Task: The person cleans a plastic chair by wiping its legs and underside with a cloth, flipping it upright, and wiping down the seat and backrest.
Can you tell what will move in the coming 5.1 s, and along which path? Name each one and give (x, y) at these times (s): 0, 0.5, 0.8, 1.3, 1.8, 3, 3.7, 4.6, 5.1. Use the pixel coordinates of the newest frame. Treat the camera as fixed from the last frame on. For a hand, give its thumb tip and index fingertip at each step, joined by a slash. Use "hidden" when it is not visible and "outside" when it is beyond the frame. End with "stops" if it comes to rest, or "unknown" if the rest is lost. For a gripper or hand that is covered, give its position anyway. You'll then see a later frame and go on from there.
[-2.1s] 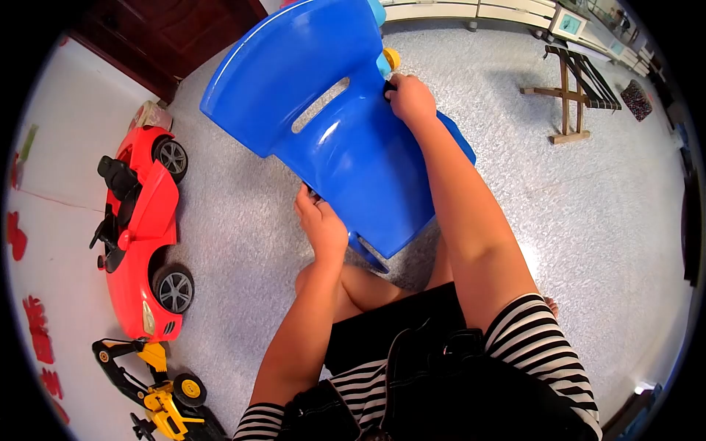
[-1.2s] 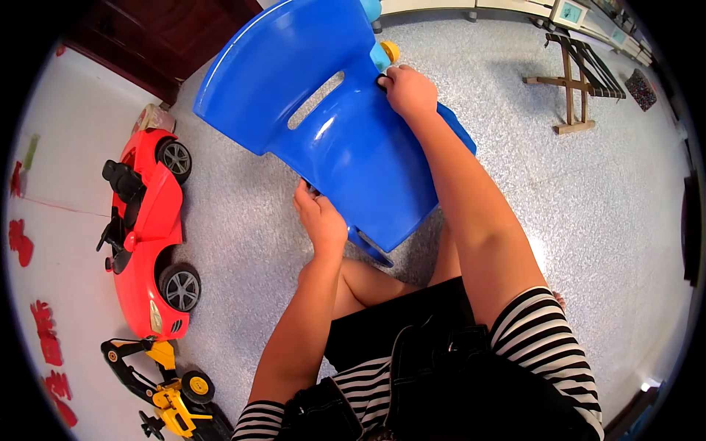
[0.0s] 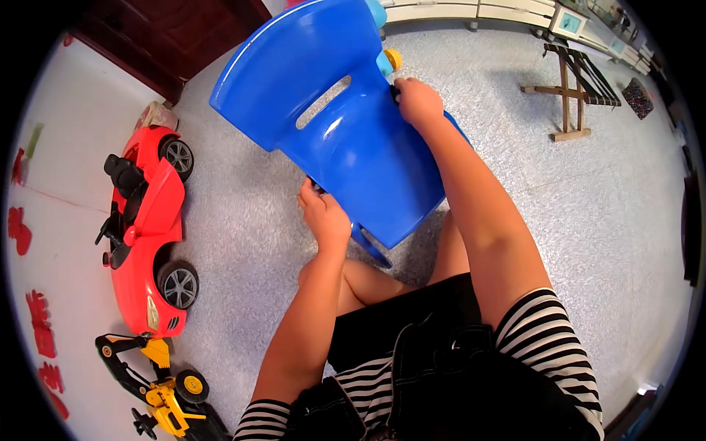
blue plastic chair: (340, 123) (340, 121) (339, 122) (339, 121) (337, 123) (336, 122) (336, 121) (331, 124) (326, 124)
blue cloth with black trim: (451, 121) (447, 145) (440, 136) (431, 147) (435, 140) (427, 142) (426, 144) (432, 133) (426, 134)
right hand: (396, 94)/(399, 93) (394, 165)/(391, 159) (367, 117)/(368, 112) (370, 183)/(363, 176) (357, 126)/(356, 118) (372, 189)/(362, 182) (359, 188)/(361, 181) (348, 104)/(350, 103) (338, 122)/(337, 116)

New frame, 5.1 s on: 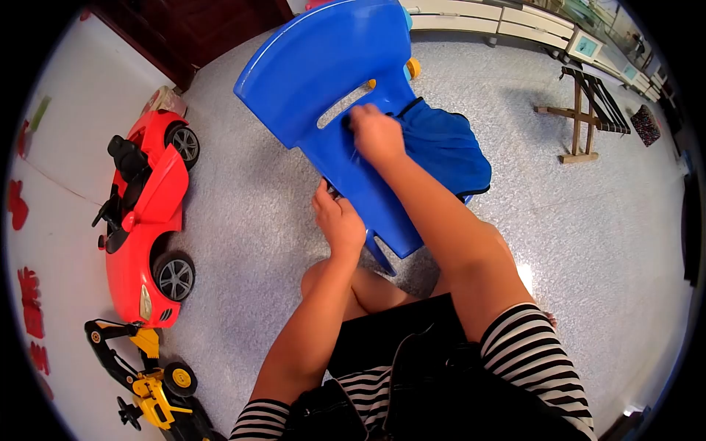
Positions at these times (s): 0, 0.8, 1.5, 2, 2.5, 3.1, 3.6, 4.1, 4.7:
blue plastic chair: (345, 127) (349, 127) (349, 127) (355, 122) (356, 121) (360, 123) stops
blue cloth with black trim: (445, 147) (442, 150) (441, 151) (458, 148) (469, 154) (475, 152) (465, 144) (477, 175) (470, 211)
left hand: (339, 199)/(324, 177) (375, 220)/(379, 187) outside (373, 179)/(379, 174) (376, 178)/(378, 176) (375, 180)/(378, 179) stops
right hand: (358, 125)/(357, 120) (358, 128)/(361, 122) (358, 144)/(360, 138) (404, 162)/(405, 160) (414, 137)/(412, 134) (419, 118)/(420, 116) (443, 174)/(444, 176) (432, 194)/(431, 192) (425, 213)/(426, 212)

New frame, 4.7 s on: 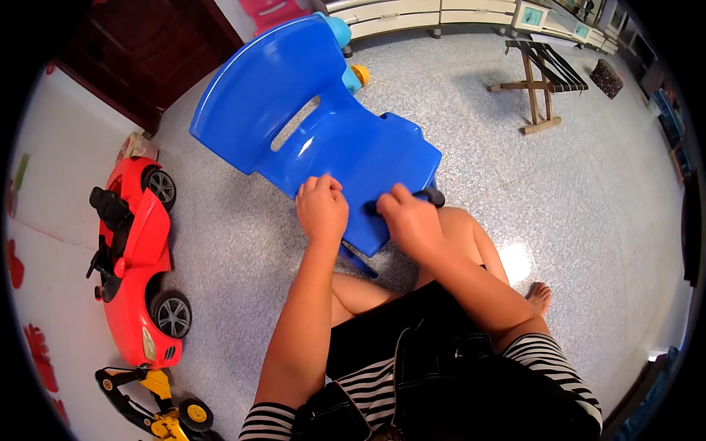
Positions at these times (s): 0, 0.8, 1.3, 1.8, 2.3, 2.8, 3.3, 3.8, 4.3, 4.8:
blue cloth with black trim: (428, 198) (413, 245) (395, 254) (422, 209) (420, 182) (414, 153) (414, 158) (411, 160) (392, 221) (369, 199)
left hand: (330, 190)/(335, 188) (331, 190)/(335, 189) (331, 192)/(335, 190) (331, 192)/(335, 191) (332, 191)/(335, 190) (336, 190)/(338, 190) (337, 191)/(339, 189) (336, 187)/(336, 186) (330, 190)/(332, 191) (331, 206)/(330, 197)
right hand: (385, 210)/(386, 209) (399, 186)/(400, 188) (382, 207)/(380, 206) (368, 220)/(366, 216) (396, 101)/(393, 98) (335, 121)/(334, 121) (331, 123)/(332, 122) (321, 140)/(323, 140) (362, 146)/(366, 145) (365, 181)/(372, 182)

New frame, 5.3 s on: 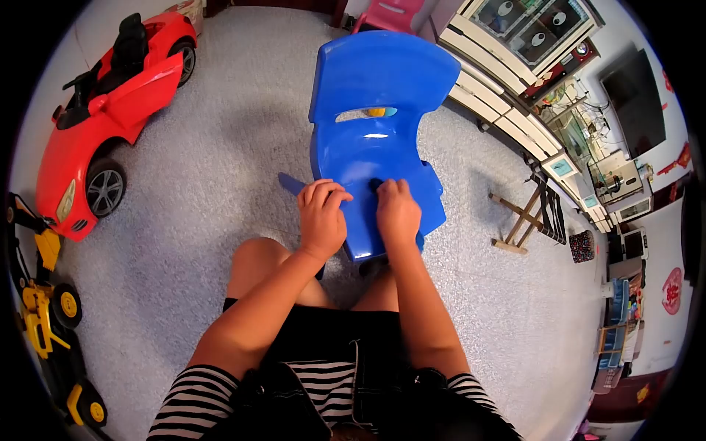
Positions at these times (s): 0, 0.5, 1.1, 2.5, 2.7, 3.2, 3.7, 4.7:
blue cloth with black trim: (377, 226) (378, 264) (372, 265) (373, 200) (377, 179) (354, 204) (356, 156) (351, 167)
left hand: (337, 208)/(348, 199) (338, 208)/(348, 205) (339, 207)/(346, 207) (339, 206)/(345, 206) (338, 207)/(346, 207) (333, 206)/(337, 194) (331, 208)/(332, 192) (327, 206)/(318, 180)
right hand: (384, 189)/(386, 190) (398, 167)/(399, 167) (393, 175)/(394, 179) (368, 207)/(382, 184) (375, 186)/(386, 170) (350, 216)/(358, 199) (338, 167)/(336, 152) (331, 181)/(326, 162)

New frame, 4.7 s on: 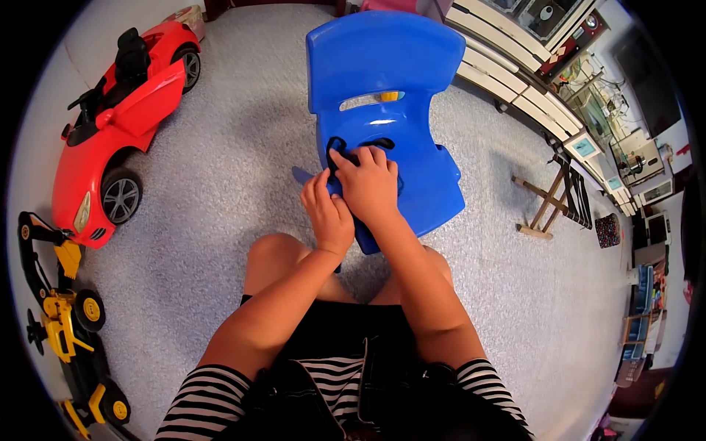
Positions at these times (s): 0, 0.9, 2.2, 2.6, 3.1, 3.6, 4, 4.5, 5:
blue cloth with black trim: (360, 155) (356, 162) (399, 184) (409, 174) (428, 165) (429, 185) (432, 181) stops
left hand: (337, 197)/(326, 172) (338, 198)/(327, 172) (338, 199)/(343, 177) (335, 197)/(342, 176) (334, 197)/(343, 177) (338, 199)/(345, 180) stops
right hand: (339, 172)/(333, 152) (343, 181)/(335, 161) (390, 196)/(392, 184) (400, 180)/(404, 168) (417, 165)/(424, 155) (425, 141)/(434, 145) (425, 137)/(430, 139) stops

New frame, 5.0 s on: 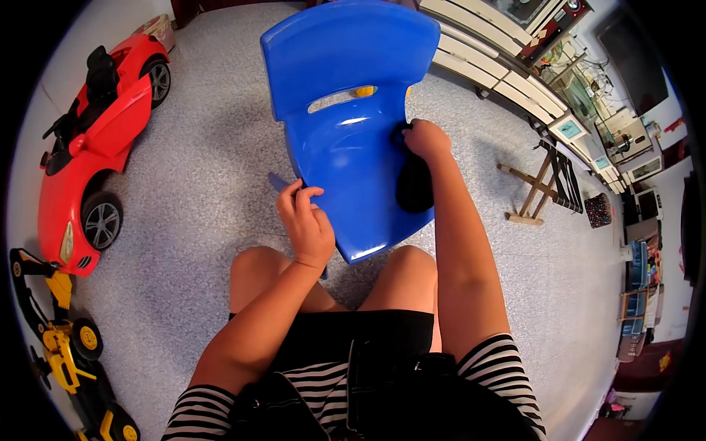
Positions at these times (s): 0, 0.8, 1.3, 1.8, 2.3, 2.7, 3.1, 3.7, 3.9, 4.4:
blue cloth with black trim: (413, 174) (363, 205) (397, 178) (375, 195) (367, 202) (416, 190) (381, 230) (371, 240) stops
right hand: (400, 130)/(412, 132) (344, 202)/(360, 190) (389, 149)/(404, 142) (368, 189)/(376, 180) (350, 198)/(362, 186) (415, 168)/(424, 162) (367, 240)/(378, 228) (354, 258)/(358, 242) stops

